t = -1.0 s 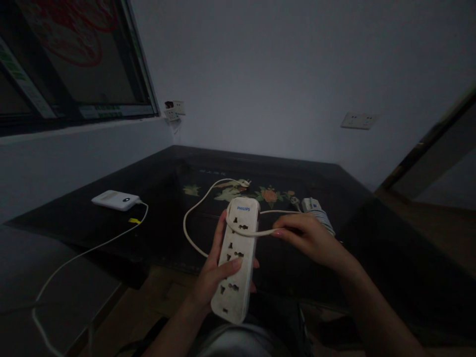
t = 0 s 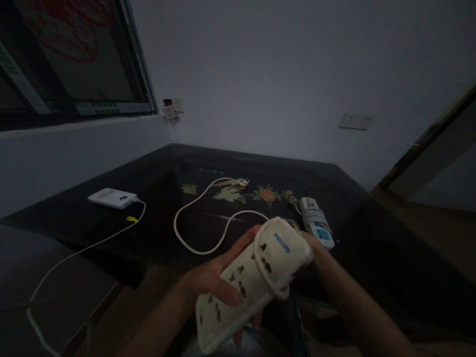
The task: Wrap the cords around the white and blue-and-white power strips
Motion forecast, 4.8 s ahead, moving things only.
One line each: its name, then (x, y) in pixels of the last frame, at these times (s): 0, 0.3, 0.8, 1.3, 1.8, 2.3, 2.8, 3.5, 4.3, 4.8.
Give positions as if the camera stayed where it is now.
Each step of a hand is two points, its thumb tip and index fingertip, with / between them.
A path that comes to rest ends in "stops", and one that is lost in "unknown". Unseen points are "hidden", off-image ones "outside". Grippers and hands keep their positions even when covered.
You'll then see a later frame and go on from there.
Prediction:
white Philips power strip with cord: (249, 285) (252, 299) (245, 273) (243, 267) (224, 281) (215, 233) (210, 179) (228, 175) (231, 192) (239, 196)
left hand: (235, 299)/(255, 225) (245, 318)/(277, 264) (251, 281)/(250, 235) (249, 272)/(246, 231) (226, 290)/(233, 242) (222, 237)/(206, 206) (218, 205)/(198, 164) (239, 182)/(221, 146) (241, 200)/(223, 160) (245, 209)/(228, 167)

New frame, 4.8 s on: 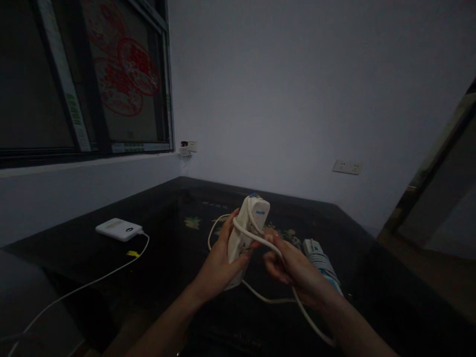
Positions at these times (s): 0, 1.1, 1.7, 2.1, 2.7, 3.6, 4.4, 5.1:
white Philips power strip with cord: (245, 238) (252, 263) (249, 264) (243, 264) (249, 276) (251, 284) (259, 335) (234, 305)
left hand: (251, 252)/(237, 210) (256, 280)/(243, 232) (256, 274)/(251, 249) (248, 272)/(249, 260) (242, 274)/(256, 264) (236, 277)/(261, 291) (238, 322)/(258, 321) (228, 306)/(246, 274)
right hand: (270, 231)/(253, 247) (270, 245)/(270, 262) (280, 252)/(290, 275) (272, 257)/(275, 274) (273, 259)/(269, 270) (282, 273)/(283, 298) unknown

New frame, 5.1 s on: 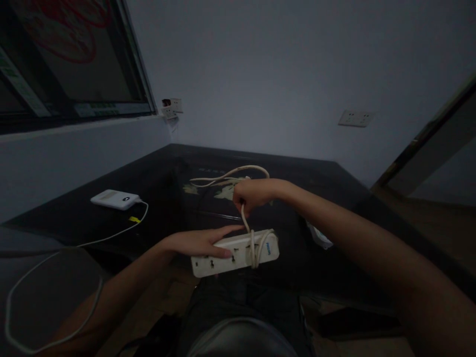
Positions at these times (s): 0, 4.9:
white Philips power strip with cord: (236, 253) (144, 158)
left hand: (230, 255)/(246, 228) (149, 158)/(147, 158)
right hand: (249, 216)/(245, 215) (380, 192)/(385, 209)

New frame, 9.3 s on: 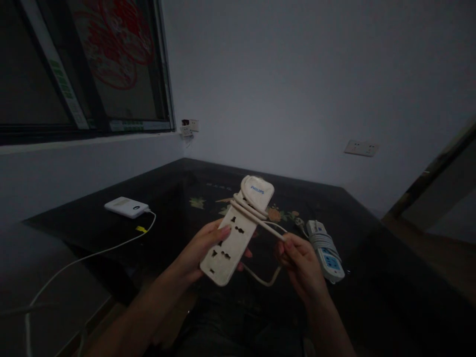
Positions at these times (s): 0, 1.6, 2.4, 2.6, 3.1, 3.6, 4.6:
white Philips power strip with cord: (239, 229) (252, 335) (218, 224) (215, 211) (207, 208) (224, 211) (230, 228)
right hand: (282, 239)/(278, 255) (252, 284)/(242, 279) (228, 213)/(230, 215) (227, 224)/(229, 234) (227, 235)/(229, 248) (242, 251)/(241, 267) (257, 236)/(249, 238)

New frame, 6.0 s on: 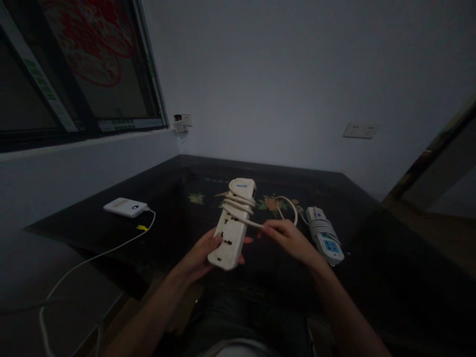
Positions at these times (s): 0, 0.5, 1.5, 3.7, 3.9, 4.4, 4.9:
white Philips power strip with cord: (234, 222) (215, 183) (260, 161) (281, 286) (263, 277) (231, 231) (231, 217)
left hand: (221, 235)/(238, 229) (201, 193)/(222, 194) (234, 167)/(261, 162) (243, 268)/(263, 276) (245, 278)/(248, 278) (230, 230)/(229, 231) (226, 223)/(227, 221)
right hand: (260, 228)/(261, 237) (264, 213)/(269, 224) (286, 165)/(283, 171) (257, 238)/(263, 237) (258, 236)/(262, 233) (244, 211)/(239, 216) (240, 213)/(236, 215)

